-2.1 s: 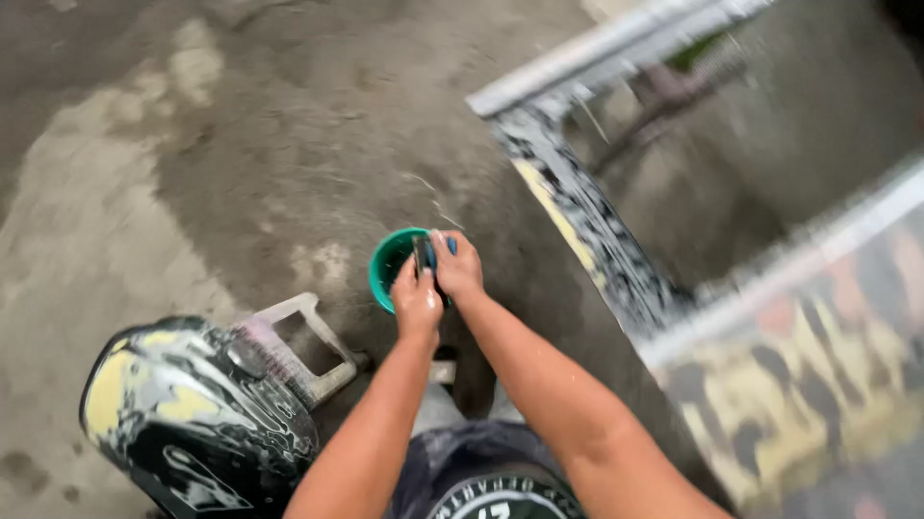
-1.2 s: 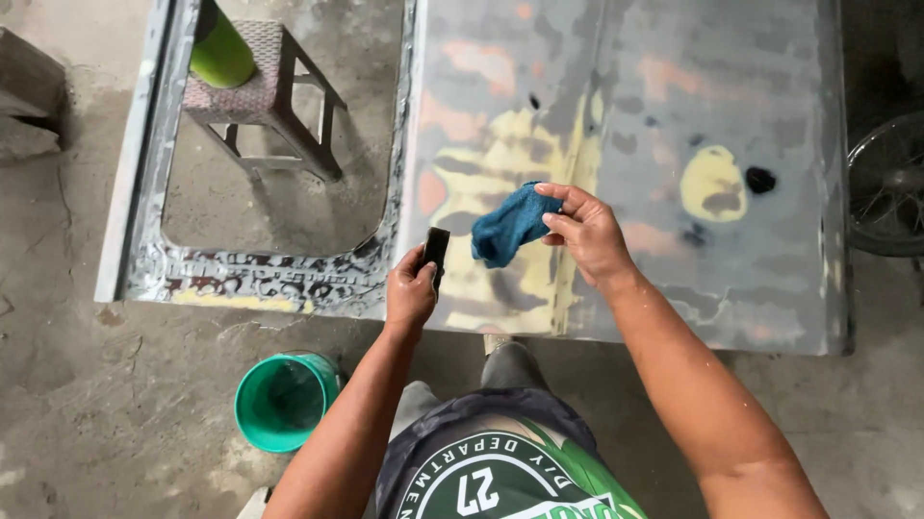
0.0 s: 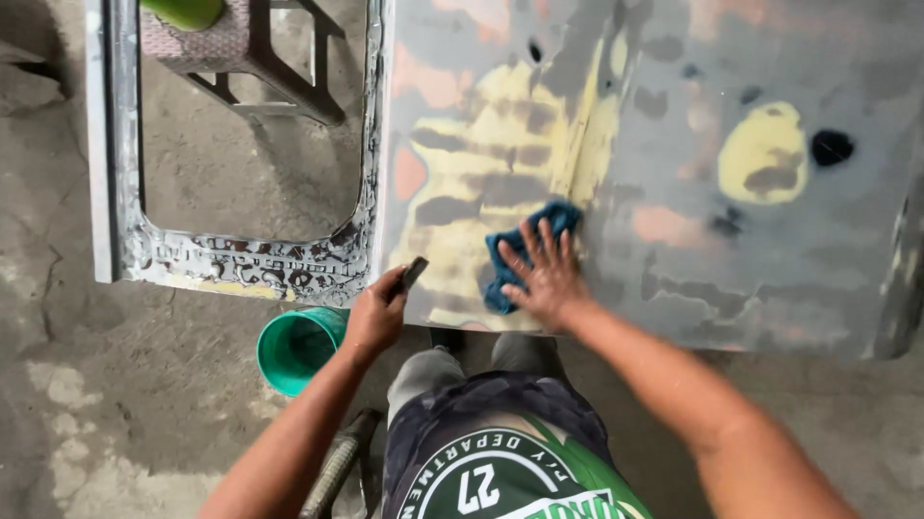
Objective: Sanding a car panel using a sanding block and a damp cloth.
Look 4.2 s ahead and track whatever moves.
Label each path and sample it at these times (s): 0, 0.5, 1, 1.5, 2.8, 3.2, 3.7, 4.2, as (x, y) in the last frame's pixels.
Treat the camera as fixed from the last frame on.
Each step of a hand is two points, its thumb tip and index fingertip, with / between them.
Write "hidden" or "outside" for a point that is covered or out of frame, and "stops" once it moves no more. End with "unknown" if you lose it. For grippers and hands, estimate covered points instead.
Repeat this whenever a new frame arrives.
blue cloth: (528, 252) (466, 280) (480, 292) (489, 312) (708, 201) (714, 183) stops
dark sanding block: (409, 277) (390, 295) (353, 271) (358, 278) (541, 224) (601, 260) (620, 270) (623, 282)
left hand: (405, 288)/(406, 266) (388, 303)/(387, 282) (350, 283)/(351, 260) (355, 289)/(358, 269) (534, 233)/(547, 203) (610, 297)/(616, 257) (629, 310)/(632, 269) (632, 324)/(635, 282)
right hand: (504, 290)/(500, 243) (453, 299)/(444, 268) (434, 314)/(460, 270) (473, 326)/(475, 298) (663, 217)/(694, 186) (675, 207)/(693, 171) stops

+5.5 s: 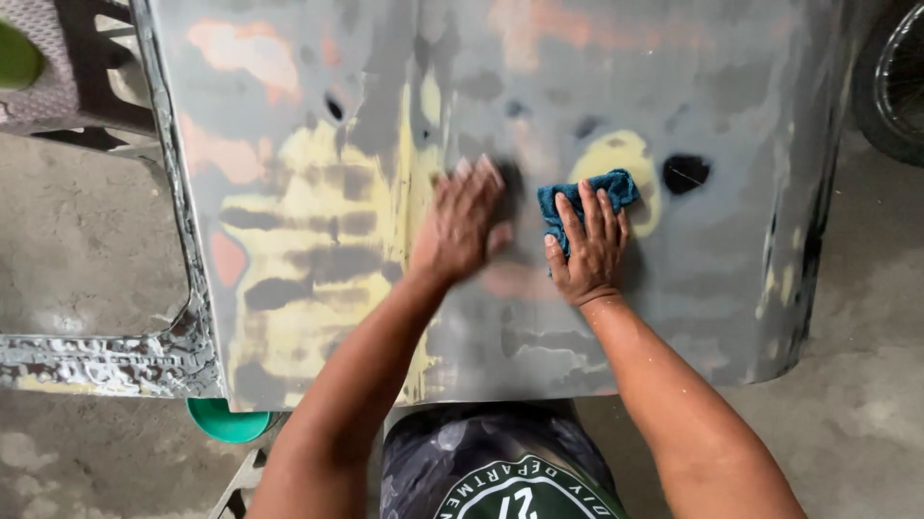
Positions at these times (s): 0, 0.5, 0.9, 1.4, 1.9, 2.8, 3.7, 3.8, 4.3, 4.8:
blue cloth: (585, 203) (587, 201) (584, 201) (584, 203) (588, 201) (584, 196) (357, 289) (361, 275) (441, 319) (568, 157)
dark sanding block: (478, 180) (482, 283) (472, 338) (485, 195) (462, 109) (480, 297) (453, 323) (466, 320) (625, 236) (662, 186)
left hand: (508, 230)/(494, 175) (492, 332)/(494, 286) (493, 392)/(490, 339) (525, 251)/(503, 191) (516, 154)/(484, 102) (512, 356)/(499, 294) (385, 339)/(379, 288) (397, 334)/(399, 285) (440, 374)/(463, 335) (597, 216)/(595, 153)
right hand: (550, 237)/(561, 194) (549, 238)/(561, 195) (549, 237)/(562, 194) (549, 237)/(562, 194) (553, 238)/(562, 196) (539, 224)/(559, 187) (437, 334)/(427, 300) (458, 343)/(450, 307) (609, 243)/(635, 220) (645, 219)/(668, 188)

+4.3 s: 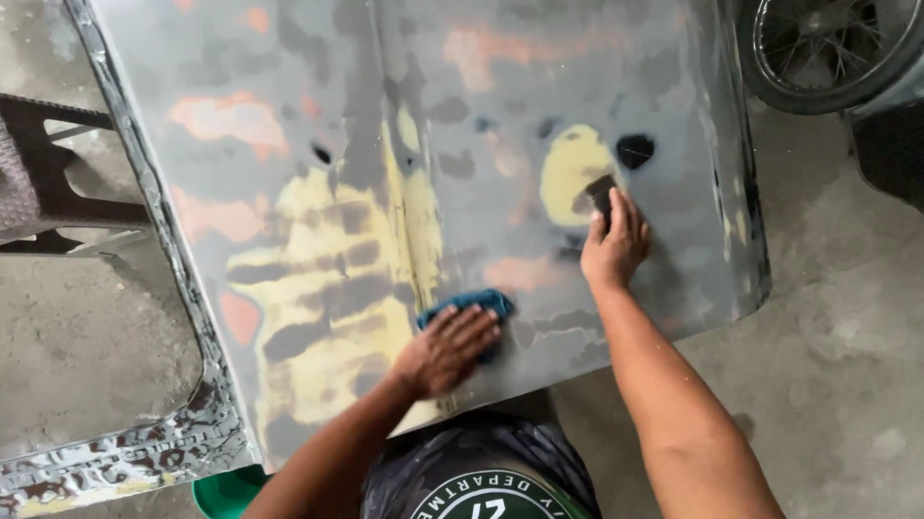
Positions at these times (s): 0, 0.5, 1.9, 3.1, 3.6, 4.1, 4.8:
blue cloth: (465, 313) (542, 148) (363, 192) stops
dark sanding block: (606, 205) (623, 160) (475, 242) (466, 174) (464, 137) (516, 156) (512, 156)
left hand: (475, 364)/(488, 322) (579, 193)/(565, 140) (399, 213)/(374, 178) (399, 219)/(376, 183) stops
right hand: (594, 215)/(611, 190) (618, 188)/(631, 158) (471, 288)/(467, 237) (470, 211)/(449, 178) (465, 176)/(449, 139) (512, 197)/(500, 161) (494, 205)/(502, 160)

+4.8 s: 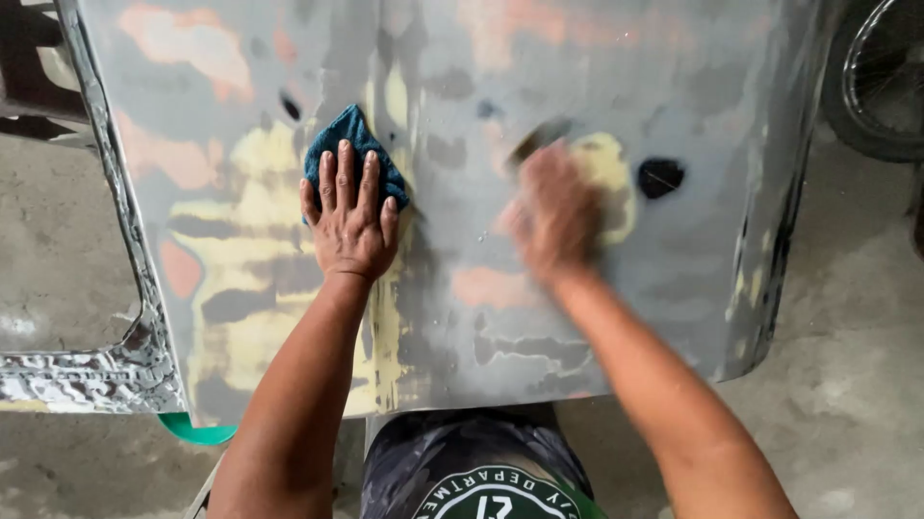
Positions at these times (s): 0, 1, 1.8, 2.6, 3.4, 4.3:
dark sanding block: (546, 153) (604, 171) (494, 275) (539, 288) stops
right hand: (511, 209)/(533, 157) (560, 223)/(596, 176) (497, 311)/(475, 281) (547, 280)/(584, 218) (572, 224)/(600, 179) (538, 310)/(555, 269)

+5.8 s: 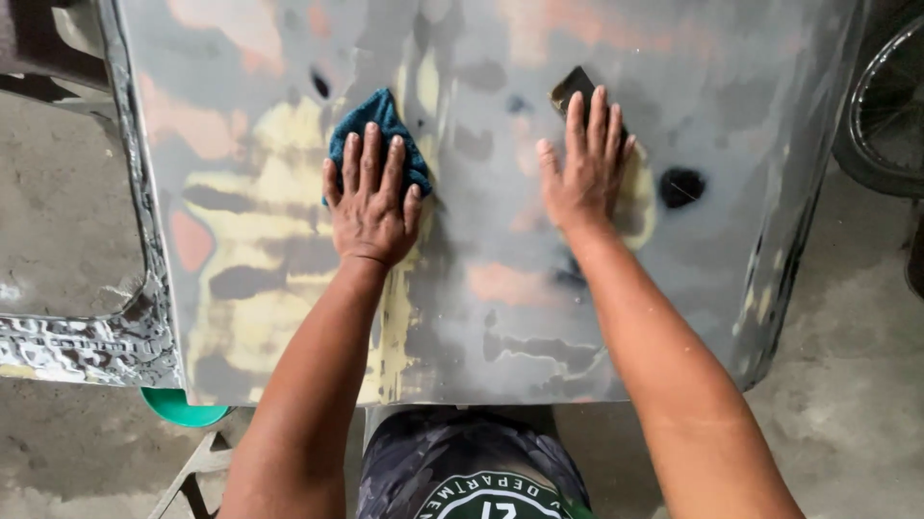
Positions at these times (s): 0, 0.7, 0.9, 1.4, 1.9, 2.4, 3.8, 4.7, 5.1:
blue cloth: (377, 147) (371, 152) (372, 151) (379, 150) (386, 146) (537, 328) (418, 346) (463, 335) (663, 310)
dark sanding block: (589, 110) (465, 198) (531, 44) (510, 180) (606, 232) (658, 208) (719, 360) (573, 380) (761, 310)
left hand: (415, 190)/(396, 137) (410, 193)/(394, 137) (411, 195)/(396, 139) (414, 195)/(401, 139) (425, 191)/(407, 134) (545, 379)/(560, 336) (461, 372)/(438, 332) (502, 344)/(469, 312) (686, 359)/(701, 315)
right hand: (526, 160)/(553, 109) (464, 234)/(447, 184) (500, 106)/(508, 41) (510, 224)/(496, 179) (586, 270)/(596, 222) (629, 247)/(653, 203) (663, 379)/(700, 346) (567, 420)/(568, 389) (752, 341)/(758, 299)

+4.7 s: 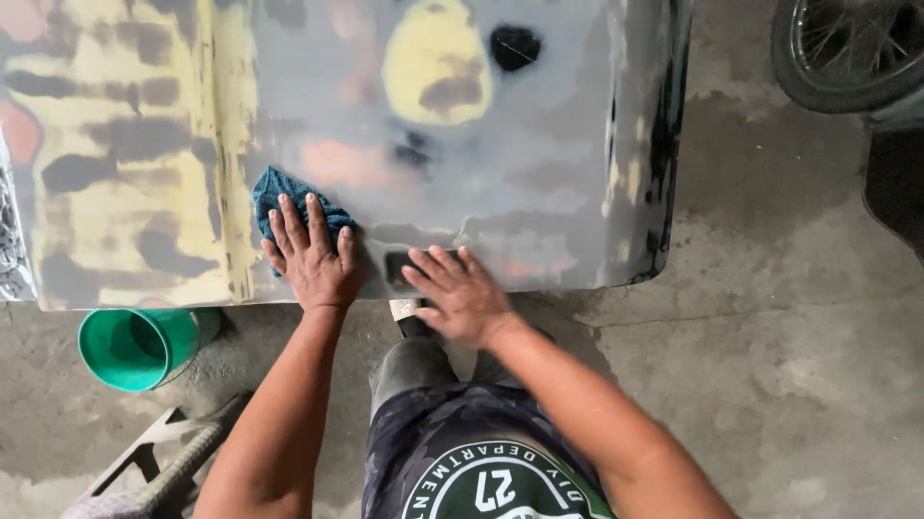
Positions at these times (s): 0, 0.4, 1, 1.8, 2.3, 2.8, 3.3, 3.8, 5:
blue cloth: (299, 216) (516, 202) (304, 204) (308, 28) (320, 16) (323, 8) (323, 7) (320, 10) outside
dark sanding block: (419, 268) (601, 189) (512, 184) (460, 102) (503, 33) outside outside outside (616, 46)
left hand: (345, 230)/(308, 195) (544, 254)/(552, 205) (355, 208)/(314, 180) (360, 73)/(339, 19) (374, 53)/(348, 1) (373, 48)/(347, 0) (369, 47)/outside (365, 45)/outside (399, 19)/outside
right hand: (417, 312)/(405, 269) (591, 219)/(599, 181) (485, 230)/(495, 179) (455, 143)/(447, 101) (491, 74)/(487, 37) (535, 5)/outside outside (477, 4)/outside (572, 91)/(586, 52)

